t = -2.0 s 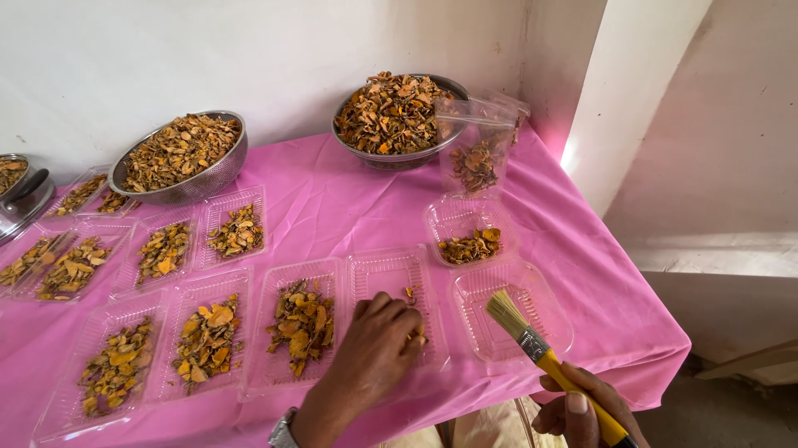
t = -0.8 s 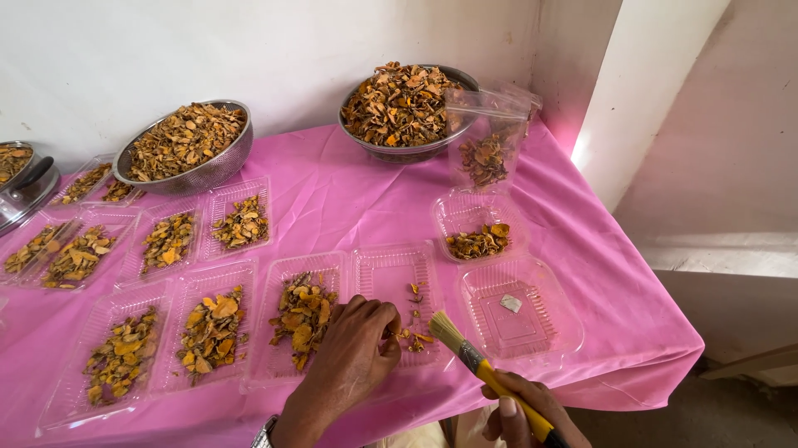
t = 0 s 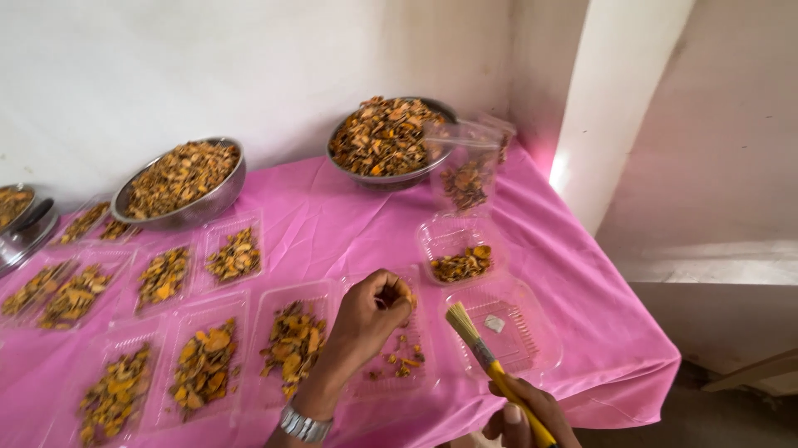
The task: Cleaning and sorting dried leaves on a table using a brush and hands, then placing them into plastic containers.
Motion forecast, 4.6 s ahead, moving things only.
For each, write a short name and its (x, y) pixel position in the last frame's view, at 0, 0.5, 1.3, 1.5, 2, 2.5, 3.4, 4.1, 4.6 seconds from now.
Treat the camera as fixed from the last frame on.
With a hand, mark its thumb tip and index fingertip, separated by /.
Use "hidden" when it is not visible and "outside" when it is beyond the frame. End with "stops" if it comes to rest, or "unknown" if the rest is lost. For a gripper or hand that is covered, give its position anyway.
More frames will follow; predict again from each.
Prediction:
yellow-handled paintbrush: (496, 375) (555, 382) (530, 385) (533, 388) (526, 391) (492, 388) (559, 369) (547, 383) (536, 386)
small dried leaf piece: (409, 297) (443, 259) hidden hidden hidden hidden hidden hidden hidden
small dried leaf piece: hidden hidden hidden hidden hidden (403, 338) (458, 259) hidden hidden
left hand: (410, 304)/(409, 303) (441, 266)/(448, 267) (397, 326)/(396, 325) (393, 325)/(395, 321) (438, 388)/(421, 355) (404, 343)/(403, 337) (453, 261)/(456, 264) (371, 374)/(383, 333) (385, 357)/(378, 355)
right hand: (514, 408)/(504, 375) (572, 410)/(561, 382) (550, 412)/(542, 385) (554, 413)/(543, 385) (547, 409)/(534, 383) (502, 407)/(493, 380) (576, 386)/(566, 359) (564, 398)/(550, 372) (548, 405)/(539, 379)

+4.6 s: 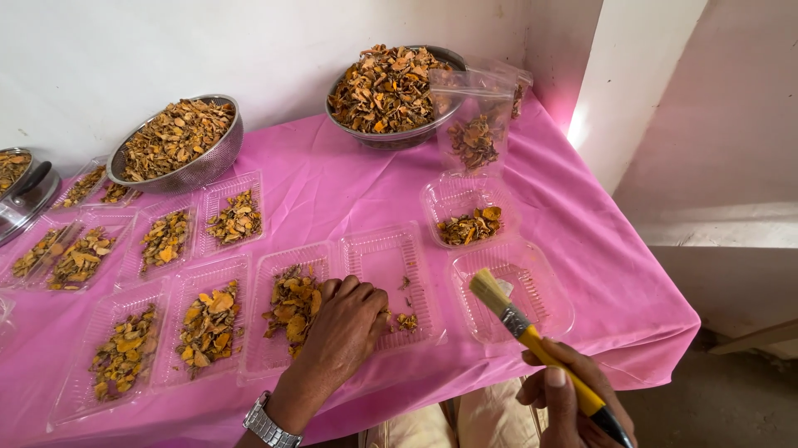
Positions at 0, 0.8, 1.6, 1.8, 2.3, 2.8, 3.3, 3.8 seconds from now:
yellow-handled paintbrush: (541, 350) (514, 334) (569, 345) (567, 349) (572, 349) (450, 350) (532, 335) (578, 339)
small dried leaf piece: hidden hidden hidden hidden (405, 313) (381, 298) (426, 239) hidden
left hand: (388, 319)/(381, 317) (427, 266)/(427, 267) (404, 327)/(401, 306) (406, 328)/(403, 312) (397, 324)/(401, 323) (378, 300)/(380, 295) (431, 252)/(429, 250) (434, 234)/(433, 241)
right hand: (554, 368)/(545, 342) (521, 356)/(512, 329) (587, 359)/(571, 335) (586, 363)/(568, 336) (590, 365)/(575, 336) (456, 373)/(445, 349) (541, 359)/(534, 328) (594, 361)/(583, 332)

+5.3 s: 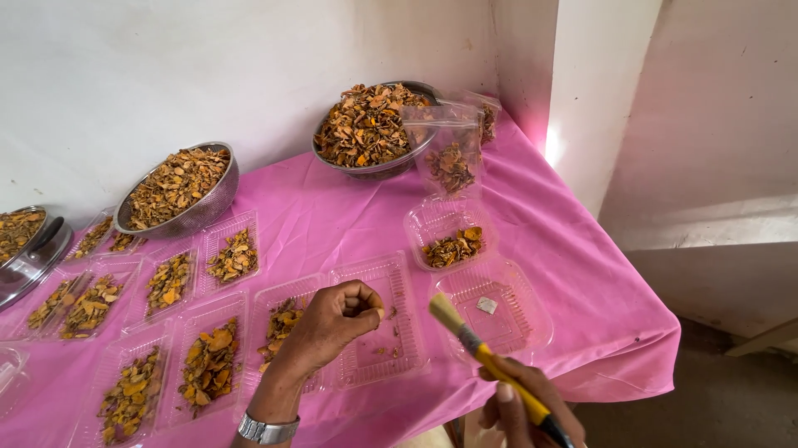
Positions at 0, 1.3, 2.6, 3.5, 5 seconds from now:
yellow-handled paintbrush: (495, 367) (568, 347) (475, 348) (480, 359) (455, 361)
small dried leaf piece: (380, 312) (455, 238) hidden hidden hidden
small dried leaf piece: hidden hidden hidden (374, 302) (397, 306)
left hand: (382, 316)/(381, 316) (447, 234)/(453, 242) (389, 322)/(397, 301) (374, 311)/(368, 317) (400, 310)/(396, 312)
right hand: (505, 387)/(497, 361) (582, 368)/(574, 339) (474, 361)/(470, 338) (477, 375)/(477, 351) (454, 381)/(453, 351)

